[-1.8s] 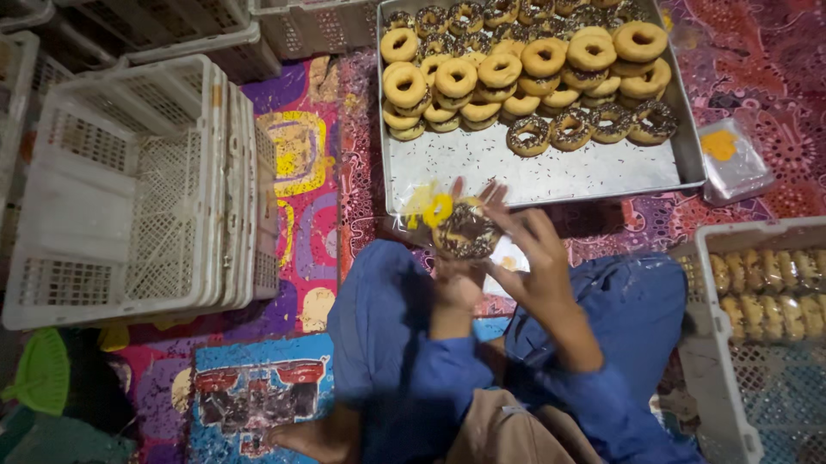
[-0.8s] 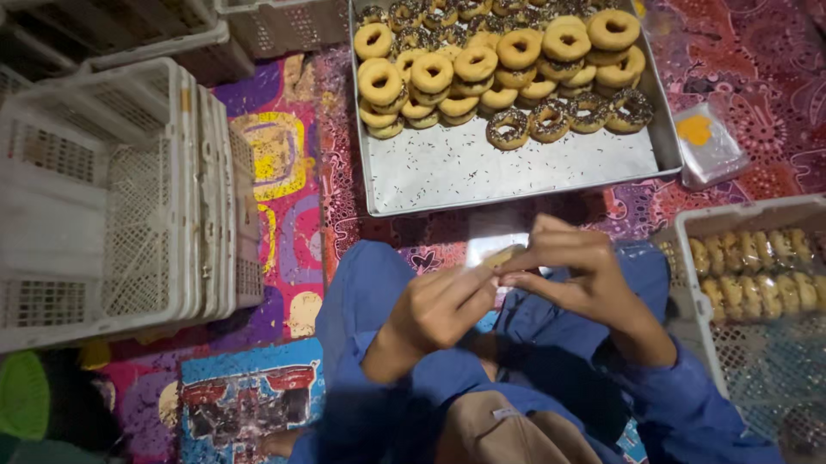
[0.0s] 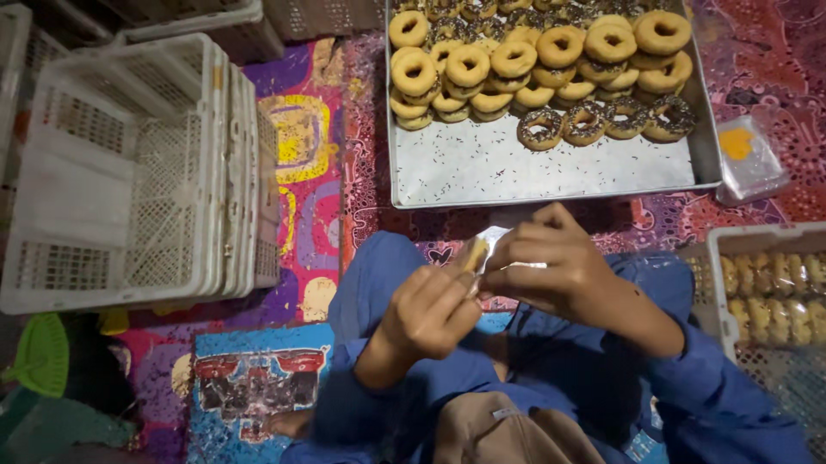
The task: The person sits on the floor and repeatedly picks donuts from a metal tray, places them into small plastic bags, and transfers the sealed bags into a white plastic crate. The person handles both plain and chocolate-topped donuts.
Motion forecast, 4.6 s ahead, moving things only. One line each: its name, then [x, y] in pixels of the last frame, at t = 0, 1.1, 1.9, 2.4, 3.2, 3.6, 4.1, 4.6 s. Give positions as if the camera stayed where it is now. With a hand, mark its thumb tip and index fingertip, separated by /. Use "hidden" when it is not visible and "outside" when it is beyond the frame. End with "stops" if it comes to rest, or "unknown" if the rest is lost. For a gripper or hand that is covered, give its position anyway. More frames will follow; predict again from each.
chocolate sprinkle donut: [474, 255] [455, 244] [456, 249] [456, 249] [456, 249] [456, 249] hidden hidden
chocolate sprinkle donut: [539, 128] [539, 128] [538, 126] [501, 234] [532, 302] [507, 271] [446, 254] [459, 249]
clear bag with yellow logo: [479, 254] [455, 244] [456, 249] [456, 249] [456, 249] [456, 249] hidden hidden
clear bag with yellow logo: hidden [505, 267] [429, 228] [433, 221] [532, 292] [508, 269] [446, 252] [459, 249]
left hand: [478, 301]/[466, 301] [443, 240]/[436, 243] [388, 217]/[399, 211] [389, 210]/[403, 195] [505, 266]/[497, 252] [508, 277]/[504, 254] [426, 222]/[428, 223] [452, 242]/[441, 248]
right hand: [493, 305]/[485, 288] [504, 232]/[506, 228] [503, 167]/[529, 142] [498, 270]/[551, 184] [541, 255]/[530, 212] [525, 292]/[521, 274] [468, 241]/[466, 232] [501, 241]/[510, 245]

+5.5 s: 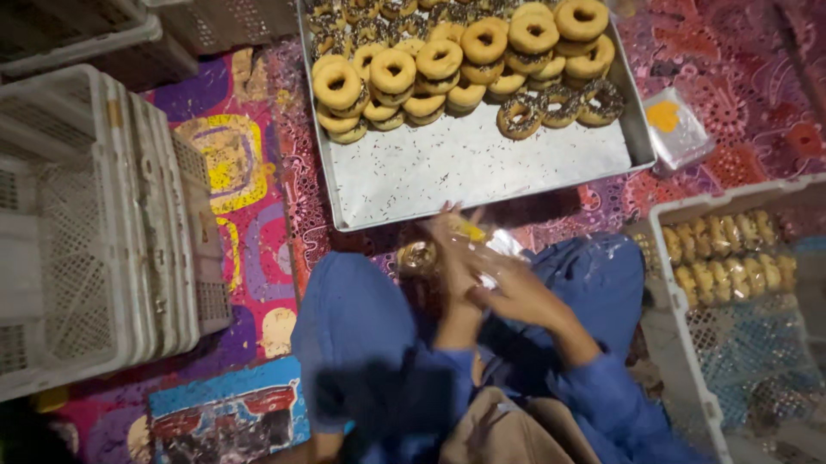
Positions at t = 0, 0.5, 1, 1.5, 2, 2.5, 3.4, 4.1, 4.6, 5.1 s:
chocolate sprinkle donut: [416, 258] [416, 258] [416, 258] [416, 258] [416, 258] hidden hidden [632, 330] hidden hidden
chocolate sprinkle donut: [519, 116] [494, 135] [400, 237] [442, 242] [484, 283] [403, 291] [417, 255] [647, 318] hidden hidden
clear bag with yellow logo: [416, 258] [416, 258] [416, 258] [416, 258] [416, 258] hidden hidden [632, 330] hidden hidden
clear bag with yellow logo: [474, 240] [375, 211] [390, 222] [443, 235] [480, 265] [409, 275] [419, 254] [630, 318] hidden hidden
left hand: [463, 228]/[464, 219] [336, 218]/[352, 208] [374, 225]/[366, 182] [385, 237]/[372, 217] [476, 296]/[463, 287] [380, 251]/[383, 252] [422, 242]/[394, 234] [571, 356]/[576, 290] [426, 278]/[442, 268] [382, 303]/[397, 297]
right hand: [501, 252]/[507, 202] [486, 148]/[519, 122] [441, 272]/[424, 219] [461, 267]/[454, 256] [504, 299]/[492, 273] [513, 250]/[501, 235] [414, 248]/[429, 257] [599, 356]/[644, 306] [639, 313]/[634, 319] [451, 250]/[456, 246]

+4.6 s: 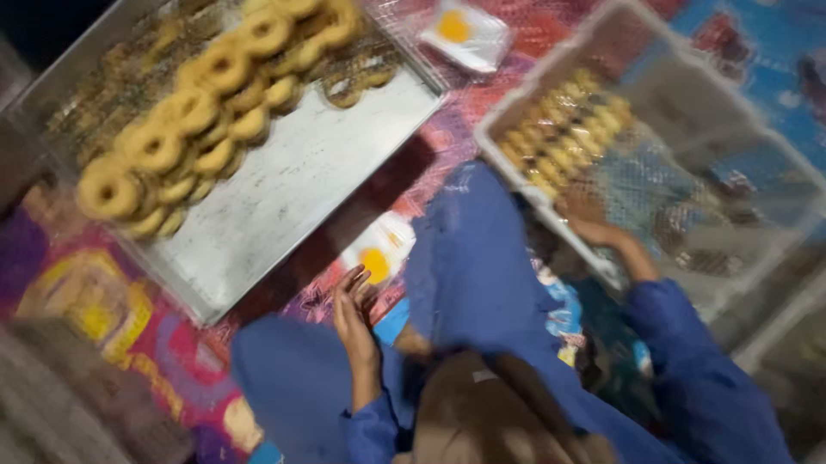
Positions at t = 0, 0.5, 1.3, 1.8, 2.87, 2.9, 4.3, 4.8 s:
chocolate sprinkle donut: [342, 88] [342, 88] [342, 88] [351, 77] [242, 307] [238, 312] [315, 334] [324, 333]
clear bag with yellow logo: hidden [378, 258] [399, 183] [260, 283] [238, 310] [235, 314] [310, 326] [324, 333]
left hand: [342, 296]/[357, 274] [319, 340]/[332, 325] [468, 217]/[463, 189] [238, 282]/[249, 273] [269, 274]/[257, 229] [266, 278]/[252, 235] [285, 285]/[288, 287] [327, 323]/[329, 332]
right hand: [546, 203]/[550, 208] [368, 244]/[370, 238] [447, 209]/[432, 183] [366, 62]/[345, 27] [333, 265]/[324, 248] [333, 265]/[329, 250] [346, 271]/[324, 249] [363, 261]/[378, 260]

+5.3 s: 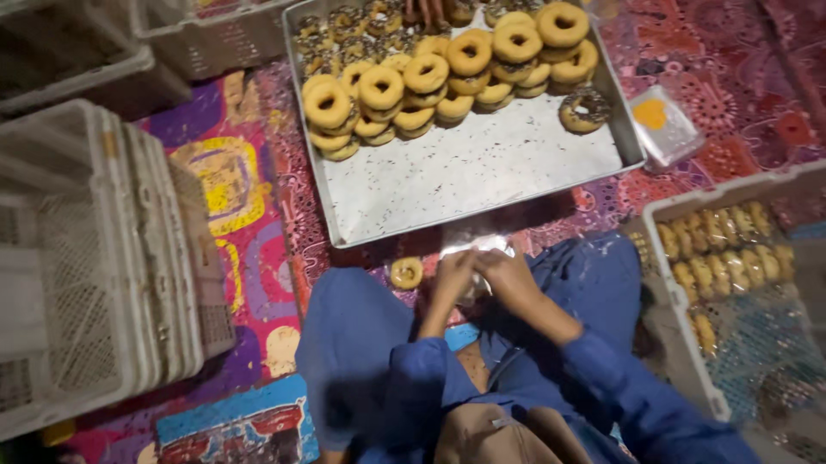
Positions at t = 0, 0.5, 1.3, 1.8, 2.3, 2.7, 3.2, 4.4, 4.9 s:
chocolate sprinkle donut: [585, 111] [585, 111] [491, 260] [439, 235] [495, 313] [497, 278] [415, 303] hidden [405, 271]
clear bag with yellow logo: [474, 264] [395, 247] [430, 233] [426, 232] [493, 299] [496, 271] [418, 289] hidden [405, 271]
clear bag with yellow logo: hidden hidden hidden hidden hidden hidden hidden [469, 266] [509, 234]
left hand: [478, 250]/[481, 262] [358, 236]/[366, 229] [398, 220]/[403, 204] [433, 225]/[432, 179] [492, 260]/[492, 243] [495, 315]/[489, 303] [399, 245]/[393, 248] [438, 259]/[418, 241] [540, 275]/[549, 257]
right hand: [479, 270]/[474, 259] [533, 134]/[582, 147] [488, 279]/[505, 239] [476, 246]/[479, 215] [514, 276]/[500, 260] [506, 314]/[504, 288] [485, 264]/[470, 235] [473, 237]/[475, 236] [521, 270]/[506, 237]

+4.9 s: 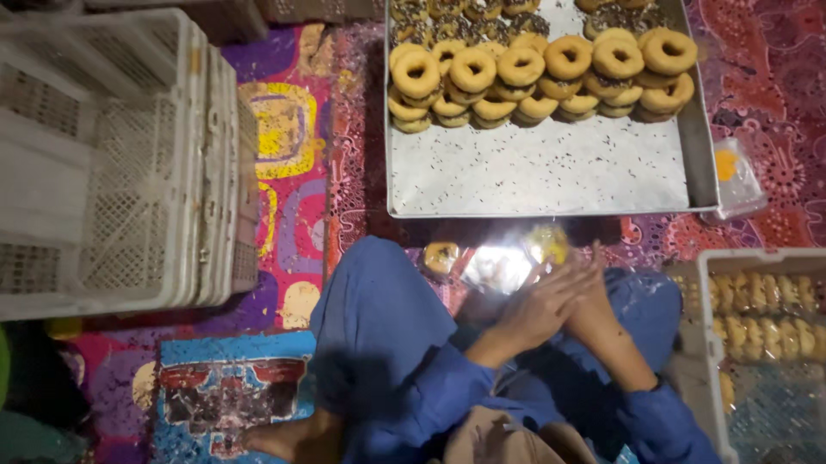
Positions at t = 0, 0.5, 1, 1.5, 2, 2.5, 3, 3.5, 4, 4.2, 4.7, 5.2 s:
chocolate sprinkle donut: hidden hidden hidden hidden hidden hidden hidden hidden [694, 381] [691, 370] [741, 391] [741, 391]
chocolate sprinkle donut: [440, 258] [440, 258] [440, 258] [440, 258] [440, 258] hidden hidden hidden [720, 383] [715, 371] [759, 389] [759, 389]
chocolate sprinkle donut: [416, 73] [421, 71] [483, 260] [498, 257] [558, 297] [442, 278] [438, 267] [484, 271] [738, 381] [731, 372] [775, 388] [775, 388]
clear bag with yellow logo: hidden hidden hidden hidden hidden hidden hidden hidden [694, 381] [691, 370] [741, 391] [741, 391]
clear bag with yellow logo: [440, 258] [440, 258] [440, 258] [440, 258] [440, 258] hidden hidden hidden [720, 383] [715, 371] [759, 389] [759, 389]
clear bag with yellow logo: [547, 247] [349, 231] [430, 222] [499, 261] [555, 298] [447, 272] [438, 267] [484, 271] [738, 381] [731, 372] [775, 388] [775, 388]
left hand: [572, 294]/[584, 279] [317, 237]/[325, 229] [398, 219]/[419, 205] [449, 230]/[441, 208] [530, 299]/[524, 292] [429, 230]/[429, 234] [426, 266]/[412, 270] [452, 241]/[461, 238] [541, 303]/[558, 306] [475, 273]/[497, 281] [419, 282]/[437, 281] [493, 259]/[479, 235]
right hand: [548, 286]/[542, 250] [416, 86]/[411, 43] [479, 282]/[566, 213] [493, 263]/[501, 203] [529, 319]/[533, 300] [474, 263]/[467, 234] [435, 271]/[446, 278] [468, 272]/[501, 247] [710, 386]/[768, 379] [695, 343]/[766, 357] [494, 262]/[506, 250] [499, 251]/[510, 244]

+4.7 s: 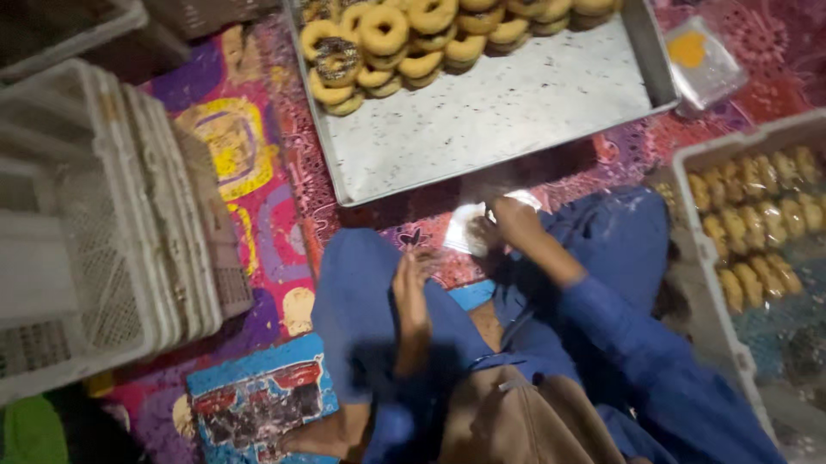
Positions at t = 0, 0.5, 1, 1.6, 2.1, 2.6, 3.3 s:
chocolate sprinkle donut: [383, 30] [383, 30] [383, 30] [383, 30] [401, 62] [435, 211] [483, 285]
clear bag with yellow logo: [480, 227] [487, 217] [494, 210] [395, 203] [340, 235] [433, 202] [481, 263]
left hand: [407, 259]/[426, 253] [476, 216]/[456, 196] [488, 207]/[452, 198] [364, 198]/[381, 194] [307, 248]/[321, 231] [395, 204]/[406, 175] [451, 218]/[453, 202]
right hand: [480, 218]/[490, 202] [486, 205]/[495, 195] [493, 201]/[486, 198] [419, 212]/[391, 206] [396, 83]/[414, 16] [456, 239]/[494, 158] [498, 255]/[472, 208]

